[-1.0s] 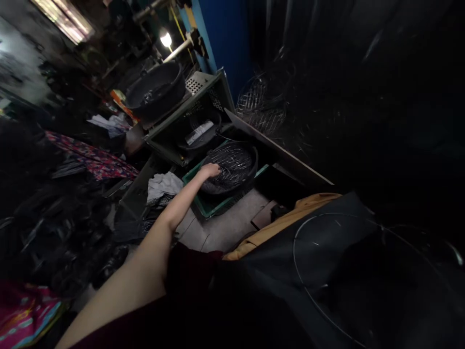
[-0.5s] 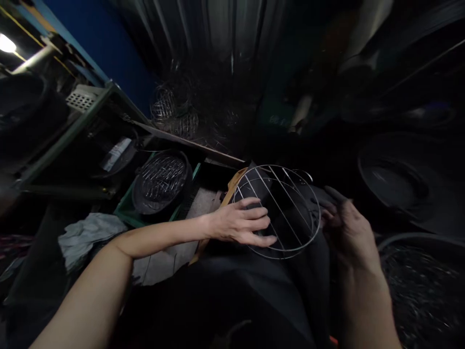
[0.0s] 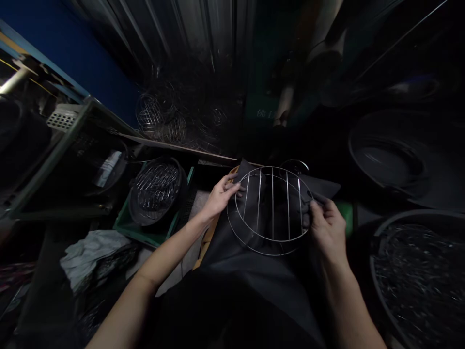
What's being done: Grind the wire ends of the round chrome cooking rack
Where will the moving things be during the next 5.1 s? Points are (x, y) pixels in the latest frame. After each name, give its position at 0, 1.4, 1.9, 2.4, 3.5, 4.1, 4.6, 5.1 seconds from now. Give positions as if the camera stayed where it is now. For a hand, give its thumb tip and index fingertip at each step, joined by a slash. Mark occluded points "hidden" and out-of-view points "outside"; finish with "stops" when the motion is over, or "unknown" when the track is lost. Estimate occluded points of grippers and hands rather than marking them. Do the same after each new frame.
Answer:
round chrome wire grate: (273, 204) (273, 210) (272, 211) (274, 211) (276, 197) (276, 176) (271, 184) (274, 184)
wire ring with short prongs: (270, 213) (270, 212) (268, 212) (272, 212) (273, 197) (273, 177) (267, 193) (269, 193)
left hand: (240, 185)/(238, 176) (245, 190)/(244, 193) (246, 189)/(245, 193) (244, 199)/(243, 202) (243, 186)/(241, 190) (244, 169)/(239, 174) (244, 175)/(241, 178) (246, 174)/(243, 177)
right hand: (310, 199)/(308, 196) (305, 213)/(307, 221) (306, 211)/(308, 220) (305, 217)/(303, 224) (313, 208)/(308, 216) (310, 185)/(307, 195) unknown

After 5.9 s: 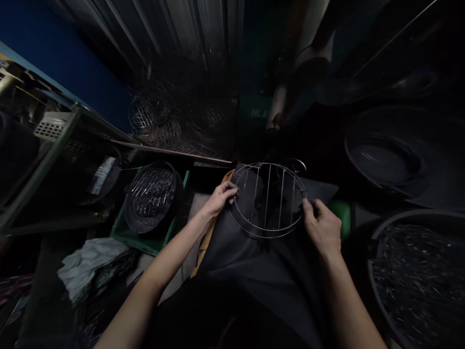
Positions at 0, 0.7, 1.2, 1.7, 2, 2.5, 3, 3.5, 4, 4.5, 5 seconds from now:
round chrome wire grate: (269, 197) (270, 199) (270, 199) (269, 196) (270, 202) (271, 192) (266, 183) (268, 178) (265, 180) (259, 178) (259, 177)
wire ring with short prongs: (267, 201) (268, 201) (268, 201) (267, 199) (268, 201) (272, 189) (266, 179) (267, 175) (265, 177) (259, 176) (260, 174)
left hand: (239, 190)/(235, 191) (242, 188)/(236, 192) (240, 189)/(236, 193) (241, 188)/(236, 193) (239, 193)/(234, 198) (236, 186)/(231, 190) (230, 178)/(226, 184) (228, 176)/(225, 181) (227, 176)/(225, 181) (223, 176)/(220, 180) (223, 173)/(220, 177)

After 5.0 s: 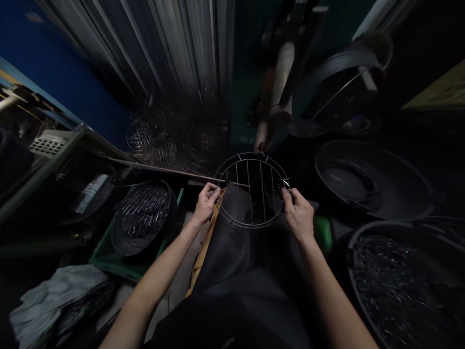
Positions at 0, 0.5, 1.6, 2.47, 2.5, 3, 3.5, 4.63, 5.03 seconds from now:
round chrome wire grate: (251, 192) (251, 185) (249, 180) (250, 178) (250, 179) (251, 195) (260, 212) (267, 217) (287, 236)
wire ring with short prongs: (251, 190) (251, 188) (249, 183) (250, 180) (250, 181) (251, 198) (259, 215) (266, 217) (264, 217)
left hand: (221, 189)/(217, 192) (221, 180)/(218, 185) (219, 173)/(215, 177) (218, 171)/(213, 175) (218, 171)/(213, 176) (219, 190)/(216, 193) (235, 201)/(230, 204) (239, 202)/(237, 205) (234, 194)/(242, 202)
right hand: (284, 189)/(285, 201) (284, 179)/(287, 193) (280, 174)/(284, 191) (280, 176)/(283, 191) (280, 176)/(283, 191) (282, 191)/(285, 205) (291, 218)/(289, 226) (292, 226)/(294, 235) (320, 224)/(320, 234)

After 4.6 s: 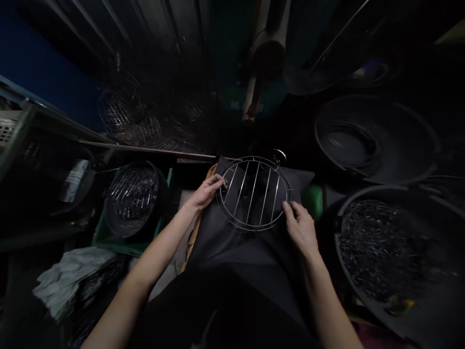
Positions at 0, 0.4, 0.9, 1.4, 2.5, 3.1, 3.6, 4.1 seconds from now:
round chrome wire grate: (254, 194) (274, 211) (272, 206) (254, 193) (255, 191) (257, 192) (255, 191) (261, 185)
wire ring with short prongs: (253, 194) (251, 194) (250, 195) (252, 194) (252, 193) (254, 194) (252, 193) (259, 182)
left hand: (223, 182)/(222, 184) (217, 172)/(228, 180) (224, 177)/(228, 179) (224, 180)/(225, 173) (224, 184)/(222, 180) (224, 186)/(225, 191) (225, 188)/(223, 193) (226, 183)/(223, 188)
right hand: (279, 201)/(281, 209) (309, 197)/(308, 207) (311, 214)/(306, 221) (285, 193)/(285, 202) (287, 199)/(286, 208) (276, 207)/(283, 216) (278, 205)/(284, 217) (286, 205)/(289, 218)

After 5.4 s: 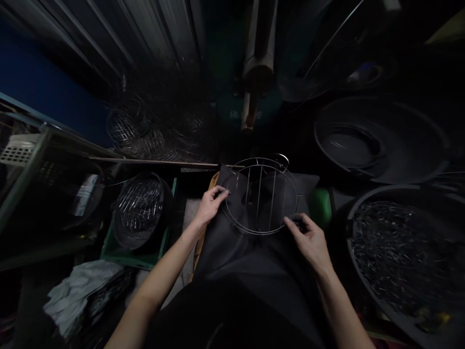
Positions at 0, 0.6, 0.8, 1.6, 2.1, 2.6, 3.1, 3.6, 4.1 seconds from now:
round chrome wire grate: (262, 198) (260, 193) (259, 188) (258, 184) (257, 178) (257, 167) (263, 164) stops
wire ring with short prongs: (262, 196) (260, 192) (259, 187) (256, 185) (255, 182) (255, 176) (260, 171) stops
left hand: (230, 191)/(229, 195) (223, 185)/(223, 190) (221, 179)/(221, 184) (218, 175)/(218, 181) (218, 169)/(217, 175) (219, 162)/(219, 168) (222, 164)/(224, 170) stops
right hand: (285, 218)/(289, 222) (287, 214)/(292, 217) (288, 208)/(292, 209) (288, 201)/(293, 201) (289, 194)/(292, 194) (290, 180)/(294, 180) (297, 174)/(300, 172) (301, 175)/(305, 173) (299, 175)/(303, 174)

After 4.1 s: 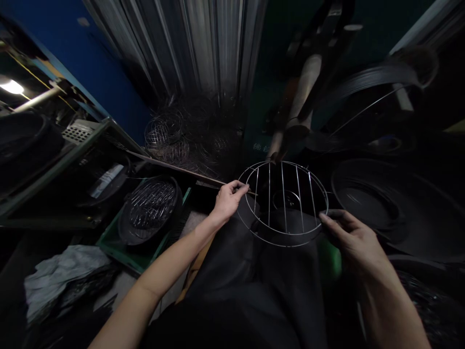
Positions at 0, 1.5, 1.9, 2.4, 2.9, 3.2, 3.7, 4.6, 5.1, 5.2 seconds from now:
round chrome wire grate: (286, 198) (267, 224) (258, 240) (241, 232) (224, 224) (248, 216) (258, 222) (267, 238) stops
wire ring with short prongs: (282, 204) (266, 221) (254, 237) (238, 230) (225, 226) (250, 218) (258, 224) (266, 234) stops
left hand: (249, 186)/(248, 191) (234, 218)/(232, 222) (208, 245)/(204, 245) (244, 207)/(260, 177) (212, 200)/(220, 183) (221, 201)/(227, 182) (234, 206)/(241, 188) (246, 217)/(253, 193) stops
right hand: (318, 214)/(321, 215) (300, 241)/(303, 239) (272, 214)/(272, 212) (244, 203)/(236, 191) (279, 228)/(278, 226) (285, 215)/(281, 211) (284, 216)/(288, 210) (286, 214)/(282, 212) (287, 216)/(287, 216) (287, 216)/(287, 216)

